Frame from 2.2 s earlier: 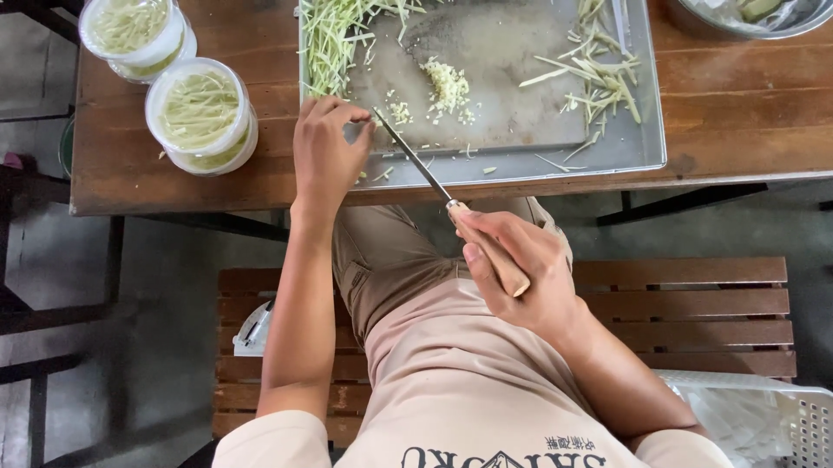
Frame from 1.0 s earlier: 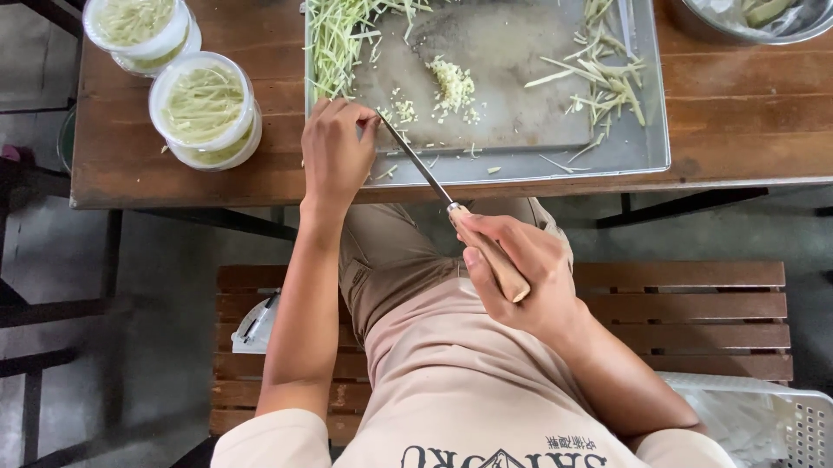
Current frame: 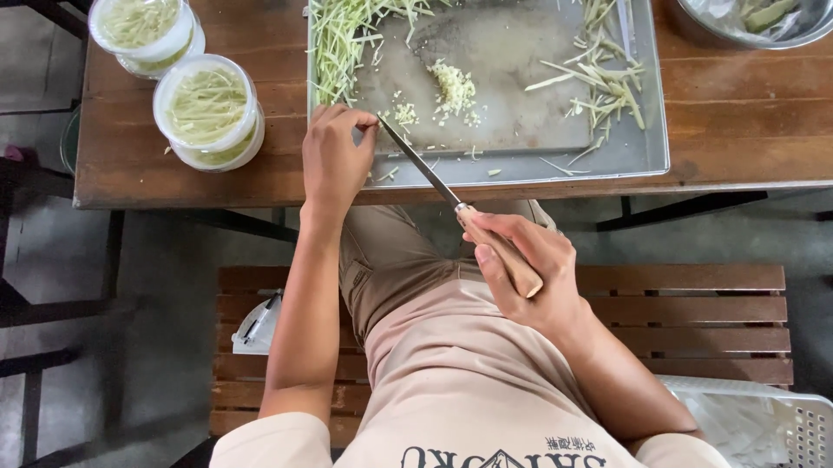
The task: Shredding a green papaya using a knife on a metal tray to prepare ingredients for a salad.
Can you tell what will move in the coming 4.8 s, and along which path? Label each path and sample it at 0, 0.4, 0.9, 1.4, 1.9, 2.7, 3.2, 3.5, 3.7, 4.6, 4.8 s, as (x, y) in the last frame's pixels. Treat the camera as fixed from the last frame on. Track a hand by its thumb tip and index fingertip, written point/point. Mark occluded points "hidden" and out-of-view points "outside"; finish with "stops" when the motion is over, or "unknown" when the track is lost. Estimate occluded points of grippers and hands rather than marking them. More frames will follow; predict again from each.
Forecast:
wooden-handled knife: (461, 207) (450, 208) (469, 208) (482, 197) (478, 202) (501, 204) (505, 190) (505, 208) (529, 216) (519, 212) (516, 212)
left hand: (374, 129)/(375, 127) (374, 128)/(375, 128) (359, 126)/(362, 127) (381, 119)/(379, 123) (378, 112)/(379, 115) (369, 96)/(379, 95) (428, 125)/(449, 84) (425, 124)/(441, 99) (421, 118)/(433, 87) (327, 164)/(321, 153) (341, 112)/(334, 99)
right hand: (480, 244)/(471, 225) (467, 247)/(457, 227) (488, 246)/(479, 225) (503, 236)/(496, 214) (506, 241)/(498, 217) (535, 241)/(527, 218) (517, 232)/(513, 211) (527, 251)/(514, 238) (552, 267)/(544, 249) (549, 253)/(547, 235) (545, 259)/(543, 237)

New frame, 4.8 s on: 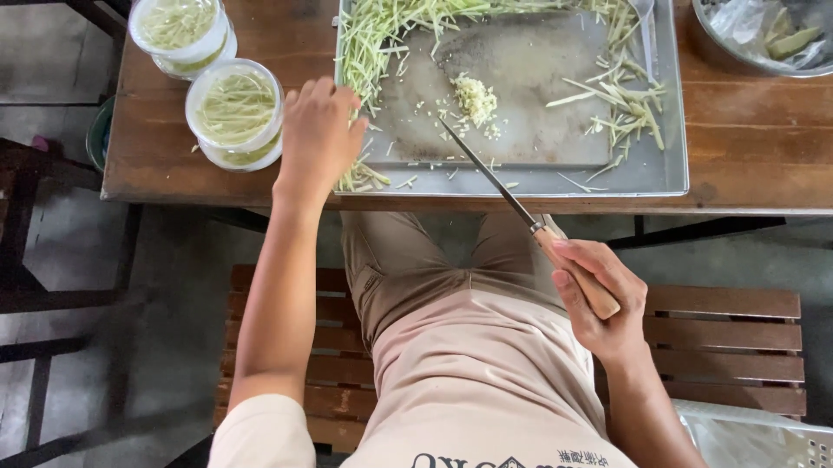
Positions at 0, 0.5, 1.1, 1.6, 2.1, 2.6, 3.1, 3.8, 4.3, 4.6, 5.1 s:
wooden-handled knife: (534, 225) (527, 226) (500, 208) (513, 186) (519, 185) (522, 190) (527, 194) (517, 196) (512, 197) stops
small bunch of green papaya strips: hidden hidden (374, 31) (402, 46) (436, 119) (436, 122) (420, 119) stops
left hand: (365, 119)/(358, 106) (392, 58)/(363, 37) (374, 43)/(370, 20) (402, 57)/(408, 33) (424, 132)/(428, 111) (434, 139)/(423, 135) (420, 133)/(410, 111) (401, 140)/(400, 111) (383, 137)/(394, 105) (382, 132)/(394, 110) (409, 143)/(406, 106)
right hand: (561, 273)/(560, 251) (555, 275)/(552, 252) (524, 252)/(522, 231) (532, 229)/(535, 206) (534, 226)/(536, 204) (539, 233)/(541, 211) (544, 236)/(546, 213) (536, 240)/(539, 217) (530, 242)/(533, 219) stops

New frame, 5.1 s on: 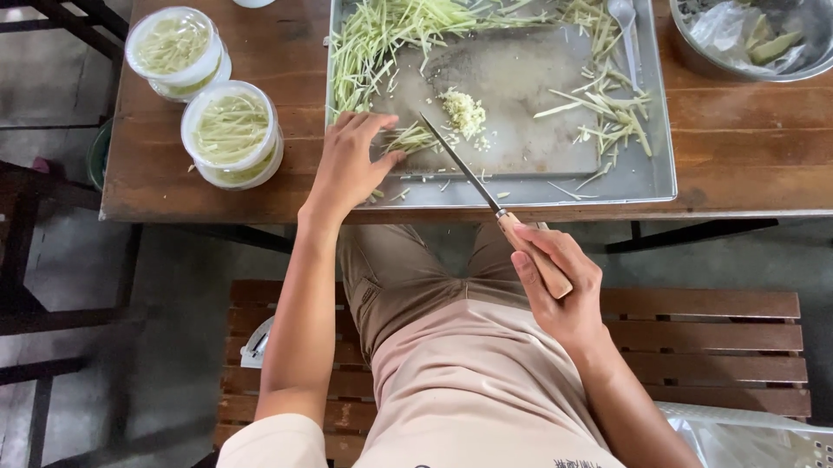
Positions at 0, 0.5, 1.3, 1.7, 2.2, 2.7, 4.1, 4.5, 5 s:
wooden-handled knife: (498, 212) (505, 216) (509, 223) (504, 220) (495, 215) (487, 216) (490, 241) (480, 233) (485, 242)
left hand: (400, 157)/(396, 122) (393, 152)/(389, 126) (411, 156)/(399, 118) (411, 151)/(409, 135) (400, 142)/(405, 137) (410, 148)/(413, 140) (412, 148)/(411, 151) stops
right hand: (519, 254)/(520, 232) (524, 259)/(526, 237) (527, 267)/(526, 245) (524, 264)/(522, 243) (515, 258)/(514, 239) (507, 258)/(506, 239) (512, 287)/(506, 269) (500, 277)/(494, 258) (509, 287)/(501, 268)

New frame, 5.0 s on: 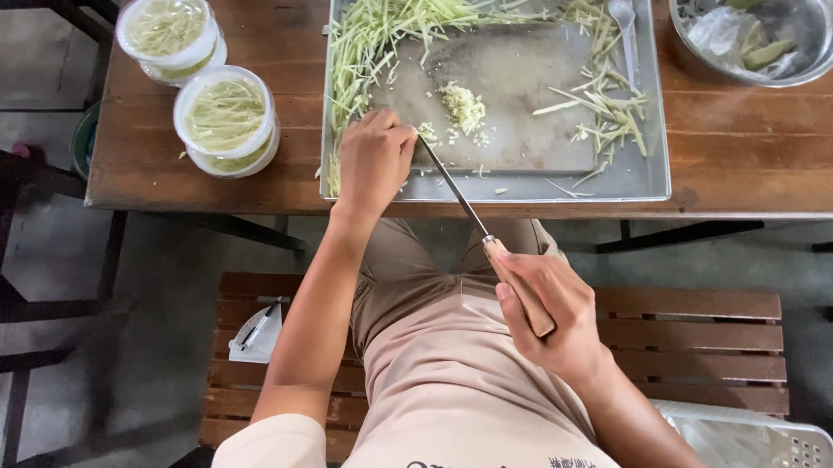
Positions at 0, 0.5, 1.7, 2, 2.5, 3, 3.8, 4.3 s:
wooden-handled knife: (485, 237) (489, 230) (485, 232) (478, 230) (488, 241) (491, 237) (485, 242) (472, 227)
right hand: (508, 281)/(500, 263) (512, 273)/(508, 257) (508, 277)/(502, 258) (499, 272)/(495, 255) (507, 285)/(503, 266) (515, 281)/(510, 265) (509, 284)/(500, 265) (493, 265)/(486, 249)

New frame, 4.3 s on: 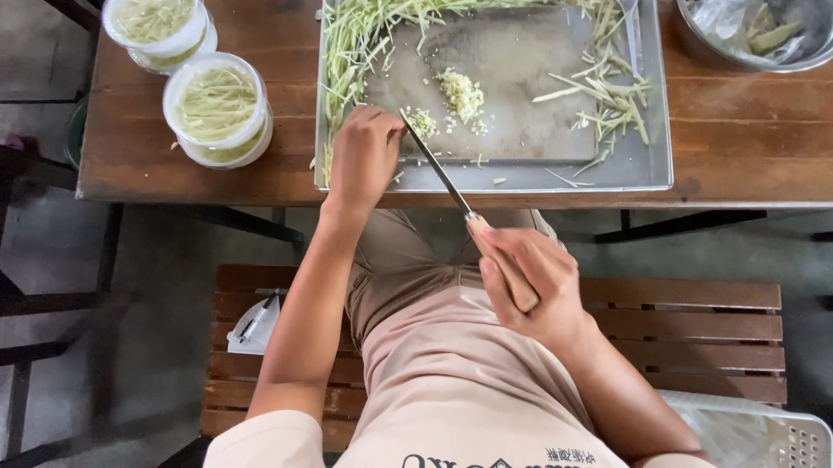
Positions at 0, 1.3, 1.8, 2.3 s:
right hand: (492, 255)/(484, 238) (481, 267)/(478, 251) (489, 279)/(477, 270) (491, 264)/(483, 254)

